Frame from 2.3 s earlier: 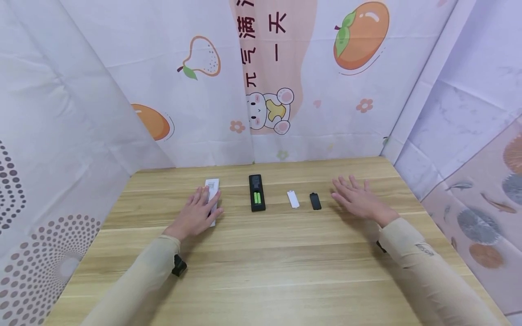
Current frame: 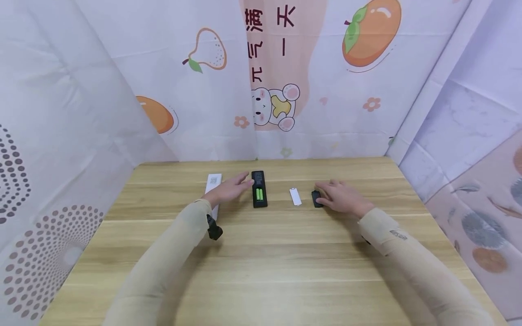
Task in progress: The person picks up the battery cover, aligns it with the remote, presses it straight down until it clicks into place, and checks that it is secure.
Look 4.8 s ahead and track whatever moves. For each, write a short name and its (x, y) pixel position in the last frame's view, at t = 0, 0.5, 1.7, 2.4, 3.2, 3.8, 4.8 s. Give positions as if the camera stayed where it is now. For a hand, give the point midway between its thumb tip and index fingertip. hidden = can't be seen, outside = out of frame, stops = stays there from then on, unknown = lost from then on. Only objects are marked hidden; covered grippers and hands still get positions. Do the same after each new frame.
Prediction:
left hand: (248, 175) (255, 171) (258, 177) stops

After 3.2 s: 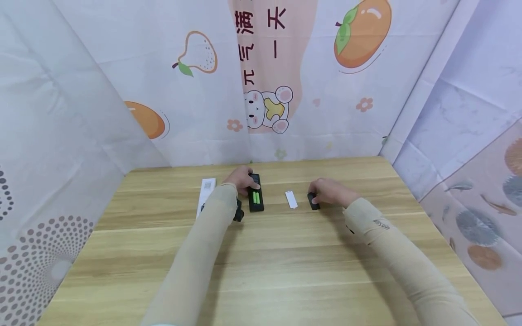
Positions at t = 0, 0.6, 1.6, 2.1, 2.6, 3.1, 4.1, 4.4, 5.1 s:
black battery cover: (313, 201) (314, 201) (314, 201) (312, 202) (304, 195) (295, 191) (280, 192) (276, 193) (271, 193)
right hand: (311, 201) (311, 200) (312, 198) (309, 199) (299, 192) (292, 188) (278, 188) (273, 190) (269, 189)

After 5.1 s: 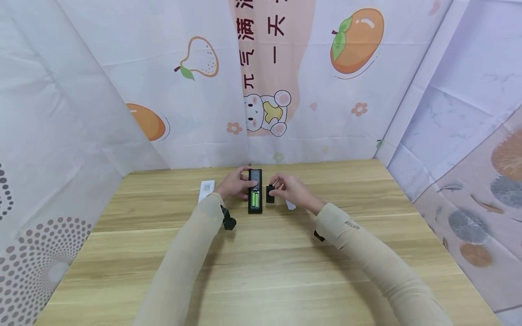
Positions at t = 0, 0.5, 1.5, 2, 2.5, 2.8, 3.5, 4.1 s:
black battery cover: (270, 194) (265, 196) (255, 196) stops
right hand: (268, 190) (263, 190) (252, 194) stops

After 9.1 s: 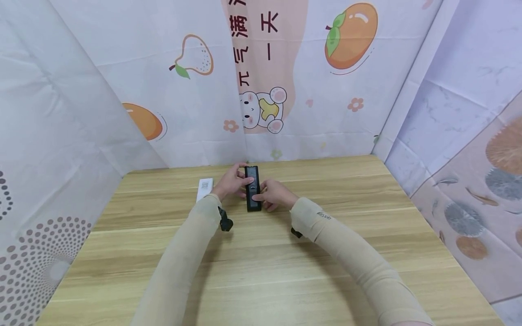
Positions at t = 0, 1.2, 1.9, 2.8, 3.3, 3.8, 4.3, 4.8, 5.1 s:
left hand: (247, 172) (248, 172) (248, 179) (248, 179) (249, 179) (250, 180) (250, 185) stops

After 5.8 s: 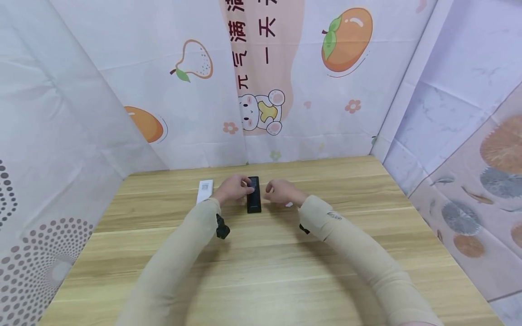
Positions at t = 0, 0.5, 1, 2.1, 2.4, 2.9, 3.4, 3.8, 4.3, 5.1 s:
white remote control: (204, 191) (204, 191) (204, 191) (207, 204) (206, 203) (200, 203) (201, 202) (203, 202) stops
left hand: (250, 187) (243, 190) (219, 192) (203, 197) stops
right hand: (264, 196) (277, 191) (284, 194) (284, 196) (283, 195) (284, 199) (282, 198) stops

